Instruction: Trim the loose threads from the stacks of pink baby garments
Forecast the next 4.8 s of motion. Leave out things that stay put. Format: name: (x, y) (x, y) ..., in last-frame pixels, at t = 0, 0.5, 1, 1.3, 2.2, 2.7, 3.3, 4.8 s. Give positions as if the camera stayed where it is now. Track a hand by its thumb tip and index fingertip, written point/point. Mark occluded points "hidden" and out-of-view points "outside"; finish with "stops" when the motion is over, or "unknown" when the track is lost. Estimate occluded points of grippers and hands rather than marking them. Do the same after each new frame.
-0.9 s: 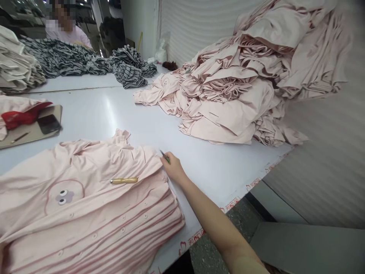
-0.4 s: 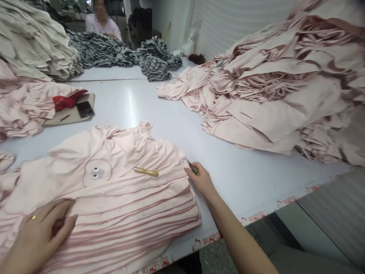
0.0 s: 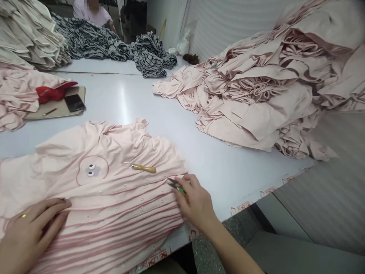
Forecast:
green-handled thread snips: (177, 186) (126, 206) (137, 198) (123, 209) (96, 217) (93, 217) (62, 225) (173, 202)
left hand: (62, 213)/(69, 207) (56, 209)/(62, 208) (118, 211)/(124, 213) (105, 210)/(111, 213) (51, 226)/(61, 221) (42, 236)/(48, 229) (40, 233)/(49, 230) unknown
right hand: (177, 188)/(174, 179) (130, 208)/(128, 206) (137, 199)/(134, 194) (127, 211)/(124, 206) (103, 217)/(100, 214) (97, 218)/(94, 215) (66, 226)/(63, 222) (174, 203)/(172, 196)

